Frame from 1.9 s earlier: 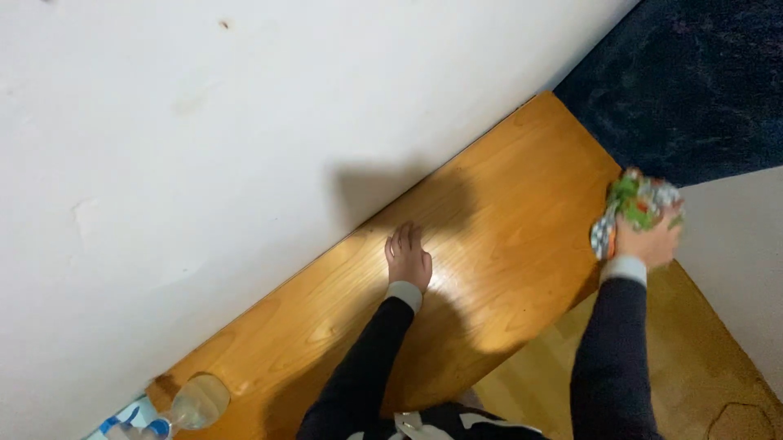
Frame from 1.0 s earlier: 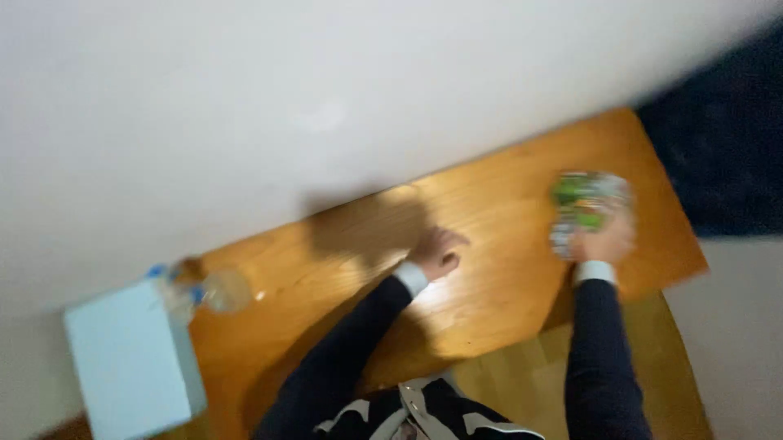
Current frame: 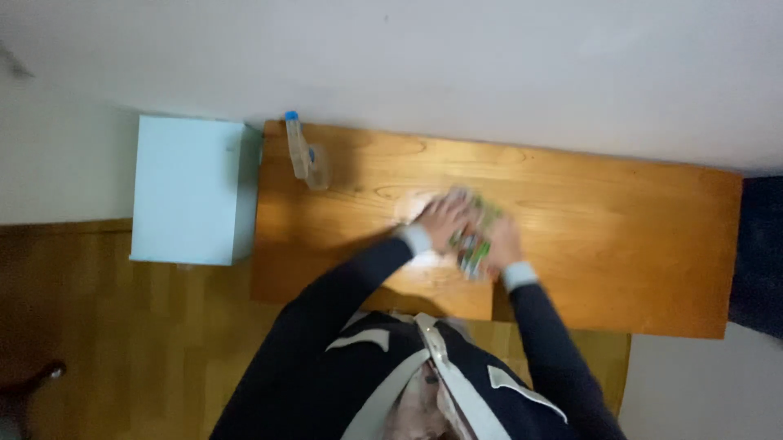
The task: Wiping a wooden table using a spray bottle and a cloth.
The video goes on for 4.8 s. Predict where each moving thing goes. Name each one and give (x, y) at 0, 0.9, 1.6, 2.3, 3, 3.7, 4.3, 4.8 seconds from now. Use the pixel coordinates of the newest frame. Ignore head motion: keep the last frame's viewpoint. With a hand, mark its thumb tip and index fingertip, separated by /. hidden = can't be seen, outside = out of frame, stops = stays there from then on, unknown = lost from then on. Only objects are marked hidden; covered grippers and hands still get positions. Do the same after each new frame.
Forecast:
green floral patterned cloth: (469, 230) (296, 229) (313, 217) (345, 216) (364, 290) (341, 180) (326, 287) (330, 162)
clear spray bottle with blue nozzle: (310, 158) (310, 158) (316, 154) (461, 236) (336, 247) (489, 239) (478, 241) (406, 198)
left hand: (455, 256)/(473, 211) (306, 245)/(278, 208) (325, 242)/(287, 210) (345, 238)/(322, 195) (363, 311)/(350, 280) (345, 204)/(310, 161) (326, 304)/(299, 279) (332, 185)/(300, 139)
right hand: (468, 246)/(469, 220) (311, 251)/(286, 218) (287, 164)/(299, 123) (452, 221)/(448, 201) (325, 259)/(324, 243) (478, 230)/(475, 210) (478, 236)/(482, 215) (400, 201)/(402, 172)

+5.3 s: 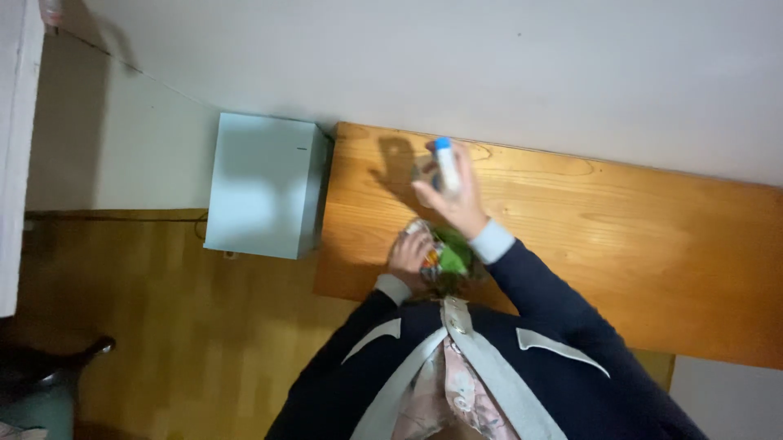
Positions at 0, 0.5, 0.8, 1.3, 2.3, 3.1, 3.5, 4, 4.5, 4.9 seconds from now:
green floral patterned cloth: (440, 255) (478, 199) (478, 170) (474, 289) (512, 313) (514, 274) (643, 266) (514, 284) (689, 312) (631, 310)
clear spray bottle with blue nozzle: (437, 170) (368, 148) (351, 149) stops
left hand: (442, 269)/(429, 238) (461, 210)/(457, 177) (458, 180)/(455, 151) (455, 281)/(471, 272) (492, 309)/(518, 300) (491, 287)/(498, 248) (439, 253)/(449, 246) (464, 263)/(469, 260) (464, 286)/(474, 264) (467, 281)/(477, 265)
right hand: (415, 184)/(434, 145) (349, 157)/(369, 115) (393, 172)/(400, 132) (480, 324)/(486, 289) (509, 342)/(530, 316) (481, 289)/(504, 263) (621, 270)/(665, 266) (497, 295)/(511, 277) (664, 309)/(717, 326) (616, 312)/(668, 321)

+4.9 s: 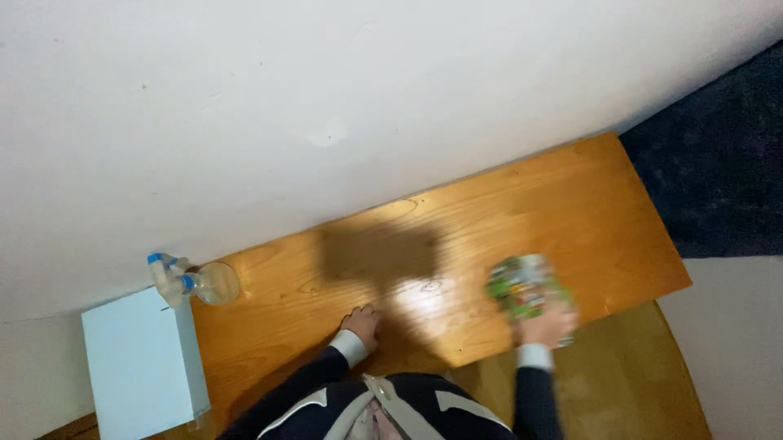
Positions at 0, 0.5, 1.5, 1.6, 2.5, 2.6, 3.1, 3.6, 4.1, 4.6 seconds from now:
green floral patterned cloth: (526, 291) (563, 248) (549, 181) (585, 166) (393, 215) (345, 239) (340, 341) (293, 264) (349, 357) (283, 258)
left hand: (373, 341)/(378, 320) (377, 345)/(377, 321) (373, 349)/(373, 328) (370, 354)/(370, 332) (357, 336)/(357, 324) (357, 339)/(357, 323) (336, 351)/(327, 336) (296, 291)/(281, 245) (348, 382)/(333, 350) (284, 278)/(267, 238)
right hand: (516, 299)/(558, 286) (547, 264)/(589, 250) (543, 192)/(571, 174) (572, 174)/(621, 167) (377, 240)/(395, 207) (339, 269)/(346, 229) (357, 355)/(336, 346) (298, 292)/(277, 256) (362, 369)/(337, 366) (292, 282)/(264, 250)

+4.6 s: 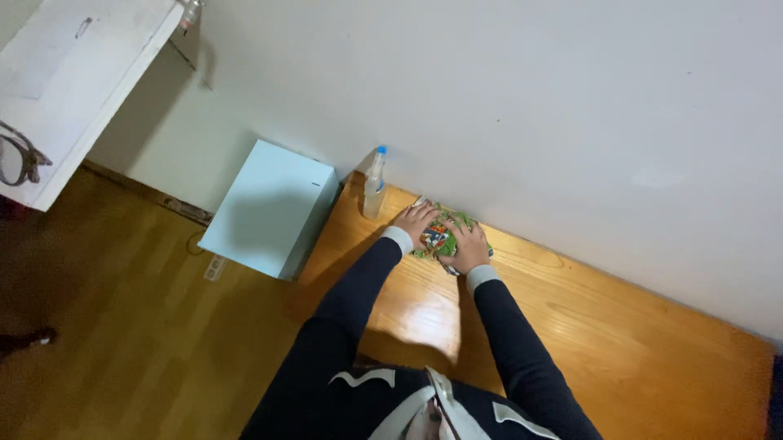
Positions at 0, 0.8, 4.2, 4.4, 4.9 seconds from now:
green floral patterned cloth: (443, 236) (470, 293) (669, 331) (594, 293) (384, 266)
left hand: (424, 249)/(440, 211) (446, 309)/(474, 270) (401, 317)/(411, 307) (399, 305)/(404, 296) (392, 306)/(383, 265)
right hand: (437, 259)/(441, 220) (461, 323)/(473, 284) (612, 323)/(660, 330) (556, 308)/(596, 298) (383, 305)/(385, 267)

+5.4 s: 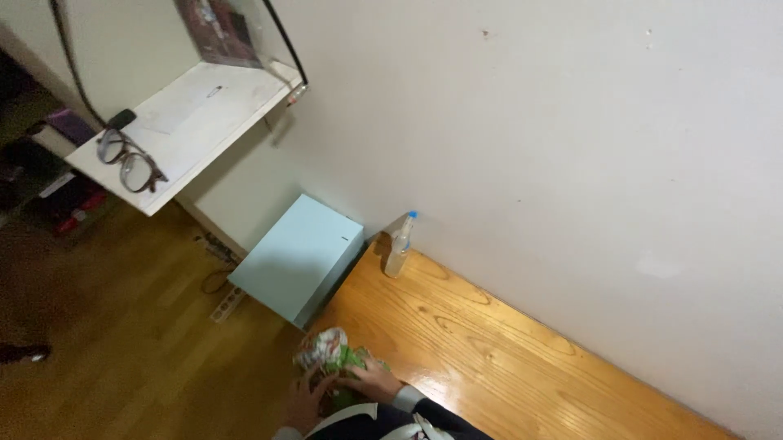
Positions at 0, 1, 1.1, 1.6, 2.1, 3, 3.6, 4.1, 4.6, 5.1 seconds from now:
green floral patterned cloth: (335, 362) (470, 337) (447, 369) (460, 323) (447, 380) (444, 378) (486, 321) (435, 419) (490, 317) (452, 396)
left hand: (340, 406)/(336, 368) (453, 361)/(470, 324) (427, 377)/(448, 352) (430, 329)/(456, 299) (421, 377)/(449, 340) (419, 387)/(446, 352) (456, 327)/(479, 302) (423, 393)/(435, 374) (465, 323)/(486, 291) (441, 390)/(442, 382)
right hand: (353, 387)/(336, 379) (467, 371)/(480, 335) (450, 402)/(458, 366) (462, 351)/(469, 318) (460, 397)/(462, 369) (450, 405)/(457, 378) (476, 352)/(496, 320) (450, 415)/(452, 401) (482, 344)/(501, 314) (462, 403)/(460, 386)

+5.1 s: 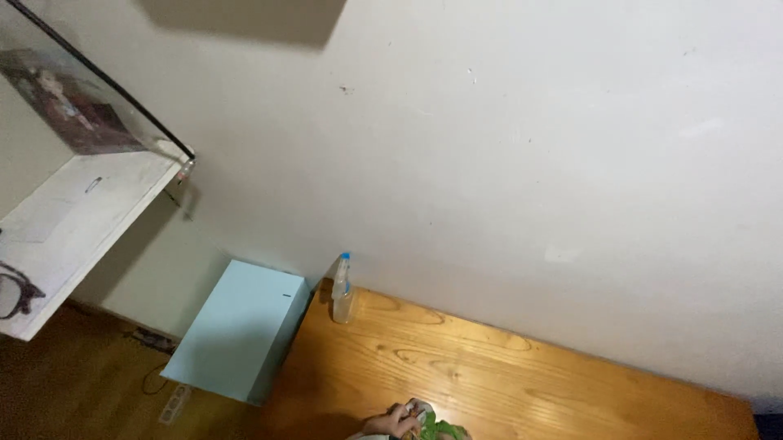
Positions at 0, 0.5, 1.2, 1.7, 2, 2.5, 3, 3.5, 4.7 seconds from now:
green floral patterned cloth: (434, 423) (466, 337) (388, 407) (418, 348) (428, 428) (442, 312) (463, 418) (495, 342) (537, 358)
left hand: (418, 423)/(417, 414) (441, 349)/(454, 318) (365, 420)/(375, 388) (396, 371)/(401, 330) (411, 418)/(410, 394) (421, 327)/(431, 295) (435, 428)/(455, 413) (465, 349)/(485, 323) (508, 357)/(530, 340)
right hand: (449, 424)/(441, 407) (465, 366)/(474, 331) (410, 420)/(392, 402) (428, 379)/(426, 339) outside/(435, 427) (444, 344)/(452, 309) unknown

